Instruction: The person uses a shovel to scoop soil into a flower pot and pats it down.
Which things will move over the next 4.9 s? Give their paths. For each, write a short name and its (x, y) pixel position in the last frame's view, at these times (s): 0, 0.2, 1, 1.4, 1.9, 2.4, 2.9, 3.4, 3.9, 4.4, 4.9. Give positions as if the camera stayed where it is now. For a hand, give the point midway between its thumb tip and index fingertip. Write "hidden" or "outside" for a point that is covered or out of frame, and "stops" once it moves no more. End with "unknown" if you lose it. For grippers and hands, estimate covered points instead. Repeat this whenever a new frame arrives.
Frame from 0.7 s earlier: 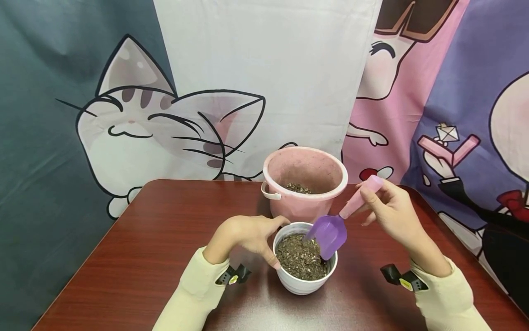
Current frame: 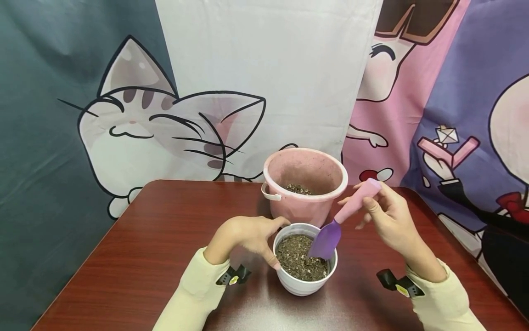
purple shovel with pink handle: (341, 217) (340, 216) (321, 154) (307, 161) (303, 174) (305, 174) (310, 179) (305, 183) (303, 184) (303, 178) (310, 168)
left hand: (285, 248) (285, 243) (277, 187) (269, 181) stops
right hand: (357, 193) (358, 192) (340, 140) (317, 143) (303, 160) (306, 156) (306, 163) (303, 177) (302, 174) (307, 163) (319, 153)

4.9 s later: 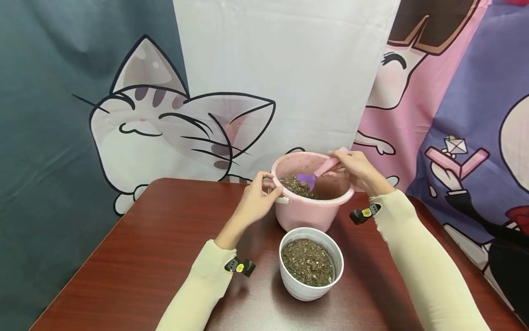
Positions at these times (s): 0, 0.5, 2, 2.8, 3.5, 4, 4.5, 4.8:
purple shovel with pink handle: (318, 172) (334, 173) (353, 202) (339, 230) (354, 230) (357, 231) (359, 225) (360, 224)
left hand: (278, 183) (278, 194) (287, 254) (294, 250) stops
right hand: (328, 158) (348, 159) (372, 185) (356, 211) (372, 210) (380, 214) (388, 211) (387, 210)

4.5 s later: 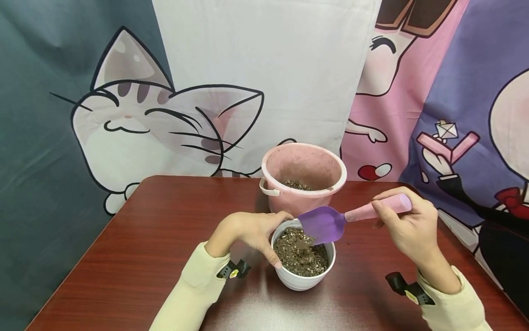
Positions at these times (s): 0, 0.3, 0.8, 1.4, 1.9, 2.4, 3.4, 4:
purple shovel with pink handle: (349, 216) (349, 215) (348, 217) (338, 233) (355, 215) (357, 147) (305, 164) (305, 174)
left hand: (288, 245) (288, 245) (288, 244) (287, 244) (285, 240) (272, 204) (269, 188) (270, 187)
right hand: (377, 201) (376, 200) (375, 202) (364, 226) (379, 202) (375, 138) (310, 148) (305, 158)

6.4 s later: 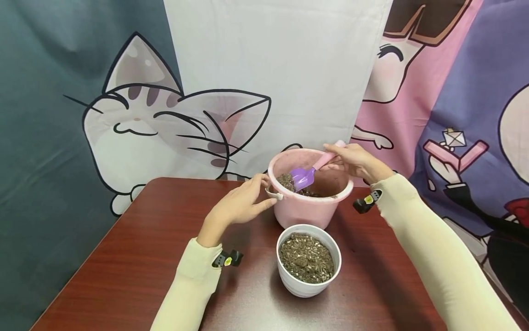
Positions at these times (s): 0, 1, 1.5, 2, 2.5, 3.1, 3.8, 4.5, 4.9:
purple shovel with pink handle: (317, 166) (351, 171) (362, 212) (345, 227) (337, 225) (345, 218) (348, 200) (333, 152) (318, 167)
left hand: (273, 191) (284, 243) (286, 248) (287, 248) (287, 248) (287, 248) (282, 194) (277, 183) (278, 183)
right hand: (324, 152) (363, 158) (373, 194) (361, 210) (353, 207) (363, 197) (366, 173) (351, 133) (320, 148)

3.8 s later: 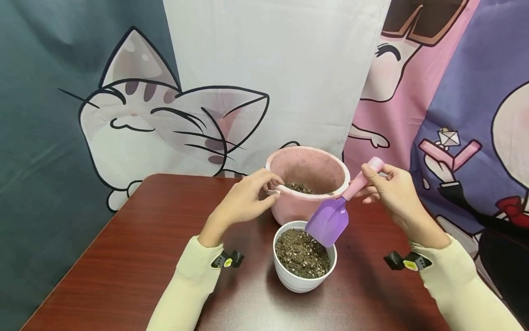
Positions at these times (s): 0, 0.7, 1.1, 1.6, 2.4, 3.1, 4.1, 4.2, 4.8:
purple shovel with pink handle: (345, 198) (330, 150) (316, 165) (309, 167) (308, 181) (306, 184) (320, 159) (327, 159) (357, 181)
left hand: (280, 191) (274, 181) (276, 181) (276, 181) (275, 180) (276, 180) (267, 175) (264, 179) (269, 220)
right hand: (362, 171) (348, 131) (318, 146) (309, 151) (303, 171) (302, 172) (330, 146) (335, 147) (371, 165)

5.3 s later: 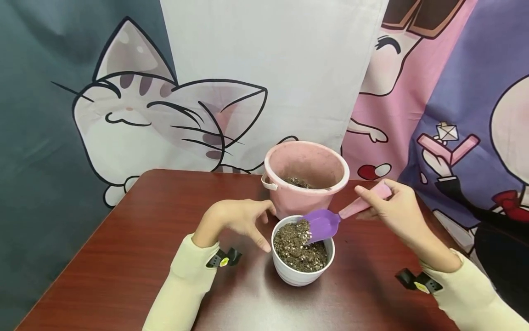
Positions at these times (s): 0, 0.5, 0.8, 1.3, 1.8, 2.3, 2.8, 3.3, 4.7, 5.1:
purple shovel with pink handle: (342, 214) (336, 213) (341, 208) (352, 223) (350, 241) (337, 259) (343, 255) (347, 251) stops
white flower pot: (303, 251) (303, 251) (303, 251) (303, 252) (307, 253) (311, 251) (316, 251) (315, 250) (327, 246) (322, 248)
left hand: (271, 233) (284, 240) (287, 240) (292, 239) (296, 242) (302, 246) (310, 248) (306, 238) (321, 236) (319, 242)
right hand: (362, 195) (345, 200) (348, 192) (374, 210) (375, 242) (356, 268) (358, 267) (364, 256) stops

